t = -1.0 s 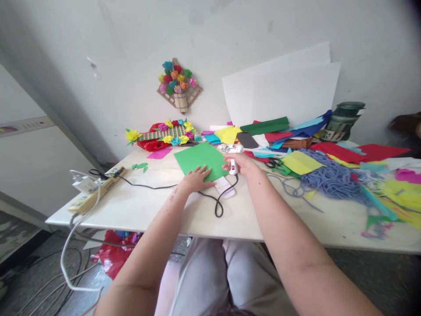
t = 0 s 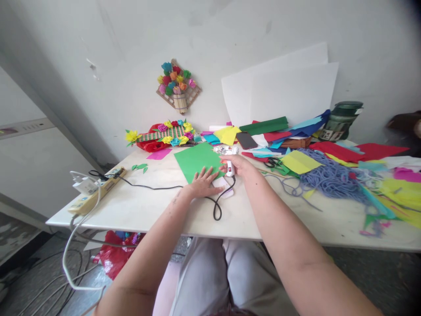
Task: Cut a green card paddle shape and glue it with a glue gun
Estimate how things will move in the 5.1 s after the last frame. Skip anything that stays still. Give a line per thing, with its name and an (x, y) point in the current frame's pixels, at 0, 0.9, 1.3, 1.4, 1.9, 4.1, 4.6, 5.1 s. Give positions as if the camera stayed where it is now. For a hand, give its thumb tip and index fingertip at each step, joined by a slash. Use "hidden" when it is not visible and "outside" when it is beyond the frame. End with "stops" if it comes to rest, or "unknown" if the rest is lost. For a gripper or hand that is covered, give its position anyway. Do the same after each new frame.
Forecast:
white hot glue gun: (229, 154) (233, 149) (222, 147) (219, 148) (198, 146) (132, 166) (141, 167) (141, 167)
left hand: (225, 189)/(218, 173) (211, 173)/(210, 171) (227, 169)/(224, 166) (225, 168)/(222, 167) (200, 160)/(199, 163) (144, 167)/(141, 166) (187, 159)/(183, 155) (188, 163)/(184, 162)
right hand: (219, 156)/(222, 159) (224, 150)/(225, 154) (220, 143)/(217, 152) (216, 146)/(213, 154) (201, 161)/(199, 159) unknown

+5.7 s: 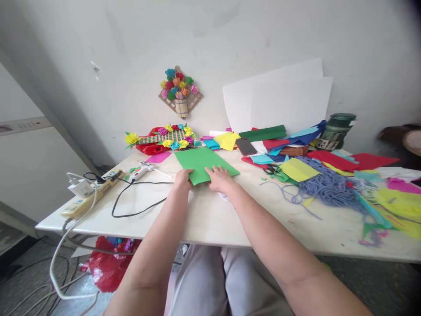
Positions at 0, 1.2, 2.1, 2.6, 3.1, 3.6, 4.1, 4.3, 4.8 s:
green card sheet: (205, 162) (213, 136) (211, 142) (213, 144) (216, 146) (222, 153) stops
white paddle-shaped cutout: (224, 196) (212, 135) (209, 141) (212, 143) (216, 145) (221, 152) stops
left hand: (194, 170)/(192, 165) (206, 158)/(215, 159) (210, 163)/(209, 161) (211, 164)/(210, 161) (214, 162)/(209, 158) (213, 166)/(192, 160) (215, 168)/(211, 159) stops
right hand: (210, 184)/(206, 168) (216, 158)/(219, 152) (230, 155)/(230, 154) (234, 157)/(237, 155) (236, 157)/(237, 157) (240, 160)/(238, 162) (252, 161)/(252, 159) (266, 168)/(265, 166) (265, 167)/(265, 162)

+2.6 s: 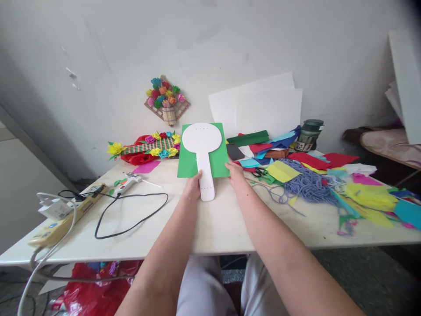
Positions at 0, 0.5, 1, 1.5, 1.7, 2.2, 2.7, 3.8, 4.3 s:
green card sheet: (203, 151) (206, 153) (212, 159) (208, 158) (210, 160) (210, 159) (209, 157) (204, 153) (203, 153)
white paddle-shaped cutout: (203, 151) (205, 153) (211, 159) (208, 157) (209, 159) (210, 158) (207, 157) (204, 153) (203, 153)
black-handled scissors: (259, 173) (259, 173) (259, 173) (257, 173) (257, 173) (255, 174) (252, 166) (252, 146) (250, 148)
left hand: (202, 171)/(201, 168) (205, 170)/(200, 165) (205, 173)/(183, 169) (207, 175)/(202, 167) stops
right hand: (225, 163)/(227, 161) (226, 163)/(227, 163) (230, 166)/(228, 167) (242, 165)/(241, 164) (255, 171)/(254, 169) (254, 171)/(253, 165) (250, 170)/(247, 166) (248, 141)/(247, 146) (248, 142)/(247, 147)

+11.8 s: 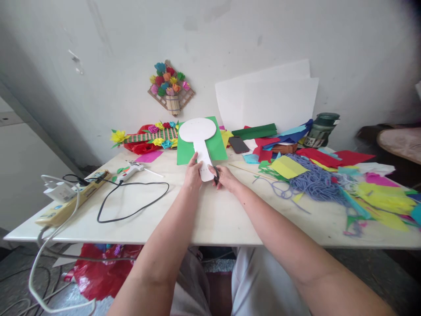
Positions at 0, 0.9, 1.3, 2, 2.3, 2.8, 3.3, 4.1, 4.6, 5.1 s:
right hand: (207, 165)/(211, 173) (208, 165)/(211, 172) (209, 163)/(211, 171) (208, 164)/(211, 171) (207, 164)/(211, 171) (208, 164)/(211, 171) (211, 162)/(213, 166) stops

